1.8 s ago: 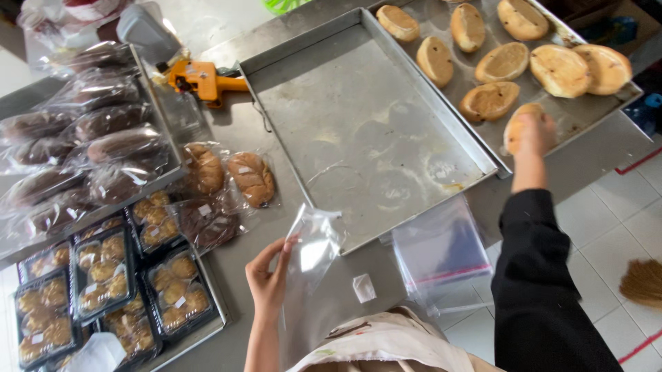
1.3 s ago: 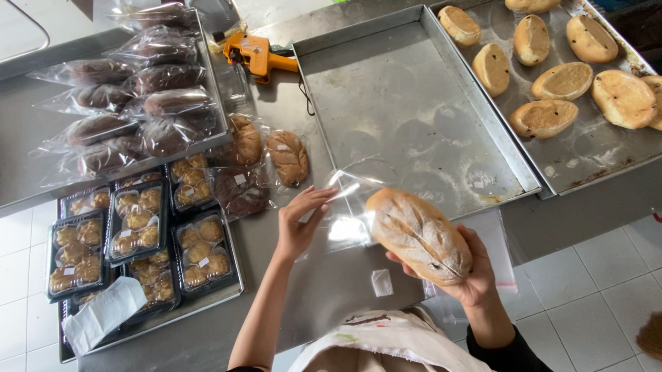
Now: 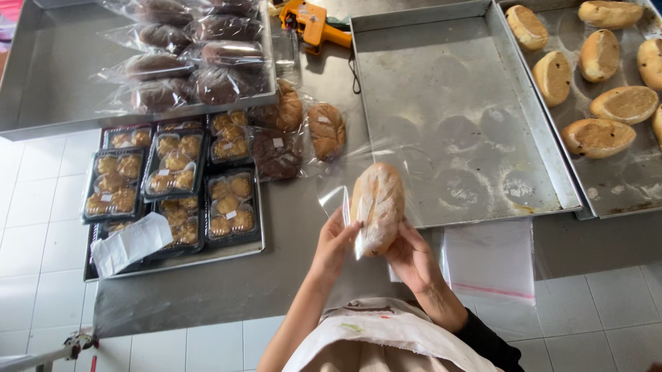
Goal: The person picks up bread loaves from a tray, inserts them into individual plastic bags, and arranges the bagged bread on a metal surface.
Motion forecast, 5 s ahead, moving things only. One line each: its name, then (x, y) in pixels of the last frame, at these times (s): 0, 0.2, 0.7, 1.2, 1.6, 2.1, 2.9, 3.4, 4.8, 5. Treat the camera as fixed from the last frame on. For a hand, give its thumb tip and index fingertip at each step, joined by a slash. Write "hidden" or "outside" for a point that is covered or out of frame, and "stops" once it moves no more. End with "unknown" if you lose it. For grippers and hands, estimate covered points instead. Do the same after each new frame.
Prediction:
small oval bread loaf: (378, 209) (362, 215) (329, 229) (311, 216) (321, 192) stops
flour-dusted oval bread loaf: (598, 136) (598, 136) (598, 136) (598, 136) (598, 136) (598, 136) (598, 136) (598, 136) (457, 195) (443, 206)
clear plastic bag: (372, 202) (356, 212) (333, 239) (313, 227) (324, 205) stops
clear plastic bag: hidden hidden hidden hidden hidden (497, 287) (454, 225) (455, 196) (358, 222) (353, 224)
left hand: (359, 223)/(357, 200) (358, 248)/(353, 225) (335, 279)/(342, 288) (308, 268)/(306, 267) (310, 241)/(294, 227) (479, 273)/(483, 265) (408, 190)/(413, 187) (447, 207)/(450, 205) (370, 203)/(376, 196) (365, 210)/(369, 202)
right hand: (403, 225)/(387, 209) (390, 229)/(378, 213) (355, 239)/(346, 228) (333, 234)/(335, 223) (362, 259)/(359, 245) (576, 324)/(585, 314) (501, 216)/(505, 205) (484, 194)/(482, 186) (503, 161)/(431, 177) (472, 170)/(413, 199)

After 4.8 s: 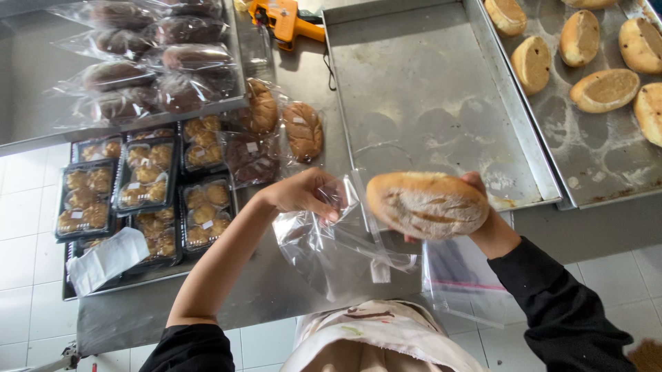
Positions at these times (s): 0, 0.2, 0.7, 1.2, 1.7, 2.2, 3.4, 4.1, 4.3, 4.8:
flour-dusted oval bread loaf: (427, 205) (412, 217) (385, 226) (376, 225) (391, 226) (404, 186) (388, 186) (336, 170) (302, 167) (297, 162)
clear plastic bag: (326, 238) (323, 237) (317, 233) (351, 226) (377, 192) (397, 174) (387, 190) (338, 192) (305, 186) (298, 179)
left hand: (337, 218)/(344, 210) (334, 224)/(340, 214) (335, 216)/(344, 207) (388, 205)/(391, 197) (453, 213)/(447, 177) (391, 232)/(401, 200) (370, 204)/(355, 171) (321, 194)/(309, 169) (291, 179)/(284, 166) (439, 280)/(446, 263)
right hand: (469, 171)/(400, 188) (438, 182)/(380, 212) (409, 195)/(380, 215) (410, 206)/(379, 211) (417, 237)/(399, 213) (415, 223)/(412, 197) (401, 219)/(403, 196) (348, 196)/(350, 177) (325, 229)/(323, 209) (520, 275)/(521, 266)

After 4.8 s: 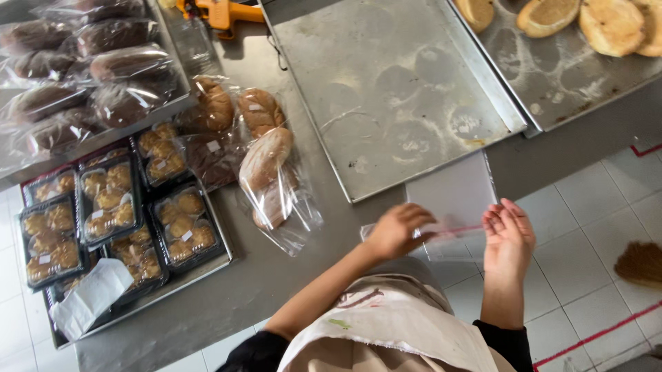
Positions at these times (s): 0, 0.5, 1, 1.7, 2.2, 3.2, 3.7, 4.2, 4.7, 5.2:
large oval bread loaf: (611, 25) (611, 25) (611, 25) (611, 25) (611, 25) (611, 25) (611, 25) (611, 25) (603, 42) (612, 46)
clear plastic bag: hidden (464, 214) (455, 215) (455, 215) (485, 243) (428, 173) (427, 210) (384, 182) (375, 175) (381, 148)
left hand: (431, 235)/(434, 217) (450, 193)/(453, 187) (447, 205)/(452, 196) (444, 213)/(450, 201) (444, 219)/(448, 199) (415, 178)/(422, 162) (426, 185)/(435, 174) (353, 174)/(357, 169) (341, 179)/(345, 174) (338, 140)/(344, 132)
right hand: (504, 211)/(503, 202) (500, 249)/(496, 241) (447, 258)/(449, 249) (463, 293)/(471, 270) (549, 268)/(543, 268) (440, 189)/(445, 173) (434, 232)/(416, 200) (609, 47)/(627, 17) (584, 57)/(606, 25) (661, 18)/(627, 24)

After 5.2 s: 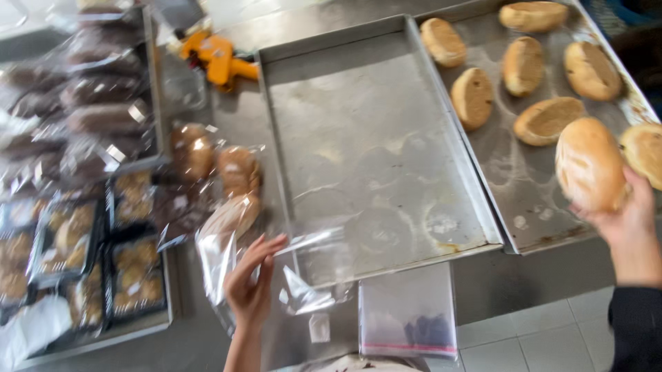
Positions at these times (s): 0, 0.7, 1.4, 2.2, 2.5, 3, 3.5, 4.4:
large oval bread loaf: (591, 165) (383, 327) (383, 343) (381, 371) (366, 349) (345, 321) (334, 312) (222, 246)
clear plastic bag: (316, 269) (287, 314) (283, 329) (294, 342) (294, 332) (311, 317) (319, 308) (224, 270)
left hand: (271, 255)/(278, 248) (263, 289)/(272, 282) (264, 297)/(272, 293) (284, 308)/(293, 301) (296, 328)/(305, 314) (322, 350)/(315, 322) (313, 330)/(308, 279) (204, 279)/(213, 260)
right hand: (627, 169)/(599, 159) (421, 327)/(388, 329) (418, 353)/(378, 339) outside/(387, 359) (404, 356)/(385, 344) (378, 340)/(361, 314) (360, 340)/(351, 309) (244, 349)/(238, 318)

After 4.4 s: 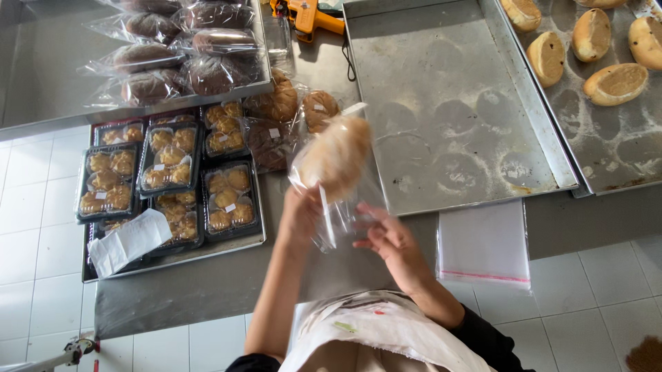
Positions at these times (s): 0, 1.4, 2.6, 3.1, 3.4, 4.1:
large oval bread loaf: (335, 157) (295, 136) stops
clear plastic bag: (337, 178) (290, 145) stops
clear plastic bag: hidden (484, 235) (475, 177) (398, 218) (424, 234) (454, 223)
left hand: (314, 188)/(317, 176) (472, 273)/(472, 255) (436, 201)/(439, 197) (377, 246)/(382, 236) (411, 219)/(410, 214) (470, 228)/(491, 214)
right hand: (374, 231)/(363, 210) (500, 283)/(497, 276) (474, 283)/(477, 270) (501, 293)/(503, 288) (459, 277)/(460, 266) (460, 257)/(463, 243)

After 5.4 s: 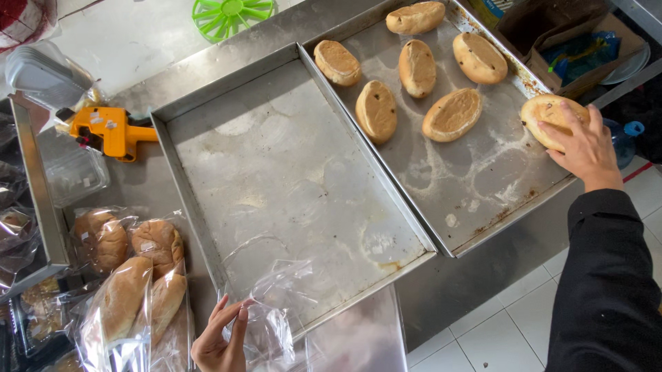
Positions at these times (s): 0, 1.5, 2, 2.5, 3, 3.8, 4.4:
leaf-scored oval bread loaf: (554, 122) outside outside outside outside outside outside
clear plastic bag: (274, 315) outside outside outside outside outside outside
clear plastic bag: hidden hidden hidden hidden hidden (250, 348) (282, 363)
left hand: (243, 311)/(242, 304) outside outside outside/(195, 364) outside outside (235, 363)/(236, 357)
right hand: (546, 151)/(538, 125) outside outside/(291, 365) outside/(271, 368) outside (303, 362)/(314, 368) (335, 321)/(356, 326)

